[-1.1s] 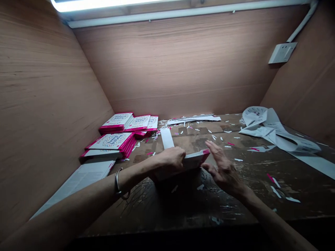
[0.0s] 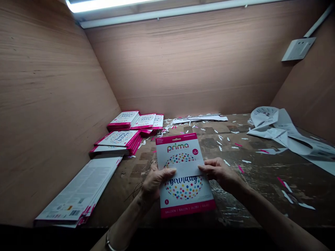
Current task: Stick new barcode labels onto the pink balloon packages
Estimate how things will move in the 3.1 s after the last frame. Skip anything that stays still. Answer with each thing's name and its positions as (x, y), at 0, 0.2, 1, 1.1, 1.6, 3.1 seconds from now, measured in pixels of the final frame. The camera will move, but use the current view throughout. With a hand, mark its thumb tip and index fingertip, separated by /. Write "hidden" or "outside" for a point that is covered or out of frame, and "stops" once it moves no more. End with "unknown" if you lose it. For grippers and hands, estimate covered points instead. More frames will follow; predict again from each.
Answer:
stack of pink balloon packages: (183, 176) (185, 177) (212, 174) (209, 179) (203, 189) (195, 195)
white paper strip: (184, 169) (185, 173) (171, 170) (171, 168) (190, 175) (191, 178)
right hand: (199, 166)/(198, 174) (195, 170)/(191, 173) (216, 168)/(213, 169) (213, 173)/(212, 176) (204, 178)/(206, 172) unknown

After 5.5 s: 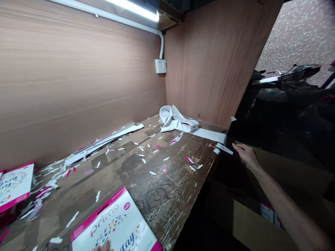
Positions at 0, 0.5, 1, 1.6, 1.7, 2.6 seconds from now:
barcode label: (225, 149) (222, 149) (220, 149) (143, 214) (127, 239) (124, 244)

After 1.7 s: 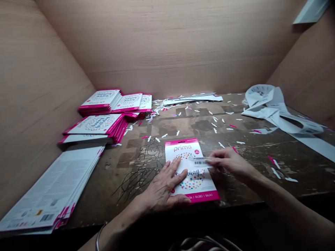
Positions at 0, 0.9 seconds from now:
barcode label: (202, 162) (191, 165)
right hand: (206, 160)/(213, 168) (192, 165)/(199, 166)

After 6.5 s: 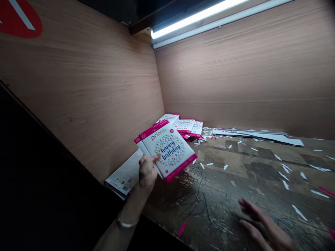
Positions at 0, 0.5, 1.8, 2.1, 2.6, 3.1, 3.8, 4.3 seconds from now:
stack of pink balloon packages: (167, 150) (248, 194) (237, 186) (223, 177) hidden hidden (222, 179) (222, 179)
white paper strip: hidden hidden hidden hidden (257, 133) (233, 122) (233, 178) (234, 178)
left hand: (162, 152)/(157, 147) (238, 213)/(226, 186) (229, 176)/(229, 170) (215, 169)/(215, 166) unknown

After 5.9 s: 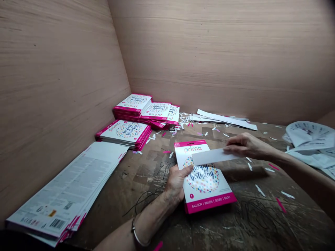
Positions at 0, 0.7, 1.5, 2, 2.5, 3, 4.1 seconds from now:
stack of pink balloon packages: (202, 175) (202, 175) (221, 200) (232, 216) (228, 220) (230, 221) (241, 221)
white paper strip: (215, 155) (208, 165) (219, 180) (228, 195) (227, 200) (231, 212) (236, 207)
left hand: (196, 167)/(194, 162) (195, 168)/(193, 162) (205, 186)/(199, 168) (215, 202)/(210, 185) (214, 210)/(211, 192) (230, 215)/(224, 196) (218, 197)/(217, 212)
right hand: (224, 149)/(230, 154) (217, 156)/(224, 161) unknown

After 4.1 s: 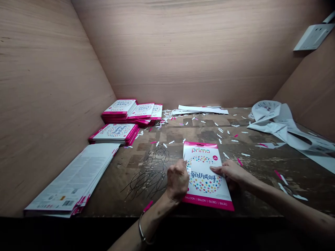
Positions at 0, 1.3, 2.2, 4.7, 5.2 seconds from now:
white paper strip: (202, 167) (196, 173) (199, 171) (207, 167) (207, 167)
left hand: (187, 162)/(185, 171) (197, 180)/(192, 172) (205, 208)/(195, 169) unknown
right hand: (208, 168)/(215, 179) (207, 182)/(201, 176) (207, 183)/(198, 170) outside outside

